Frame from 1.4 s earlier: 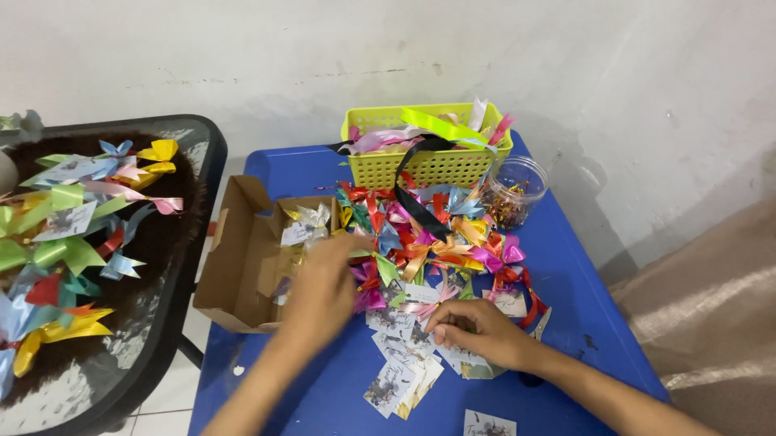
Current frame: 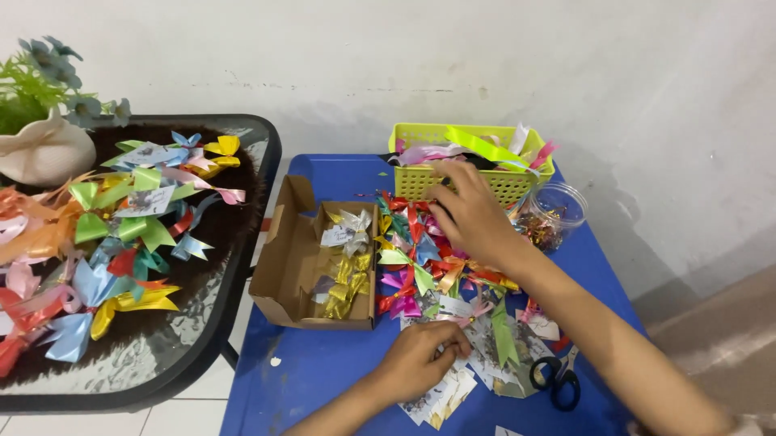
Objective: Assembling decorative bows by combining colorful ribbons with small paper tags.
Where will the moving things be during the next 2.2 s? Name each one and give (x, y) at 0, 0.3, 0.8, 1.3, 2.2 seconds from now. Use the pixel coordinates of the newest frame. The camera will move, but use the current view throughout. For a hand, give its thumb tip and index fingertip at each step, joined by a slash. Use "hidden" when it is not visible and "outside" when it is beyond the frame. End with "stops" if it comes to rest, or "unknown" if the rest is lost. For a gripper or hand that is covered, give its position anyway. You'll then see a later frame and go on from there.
gold ribbon strip: hidden hidden (404, 156) (426, 154) (485, 287)
left hand: (451, 349)/(469, 355) (451, 349)/(466, 357) (450, 349)/(466, 357) (451, 329)/(457, 322) (453, 328)/(459, 346)
right hand: (430, 204)/(429, 197) (411, 189)/(407, 172) (418, 164)/(407, 163) (449, 168)/(435, 160) (512, 290)/(504, 272)

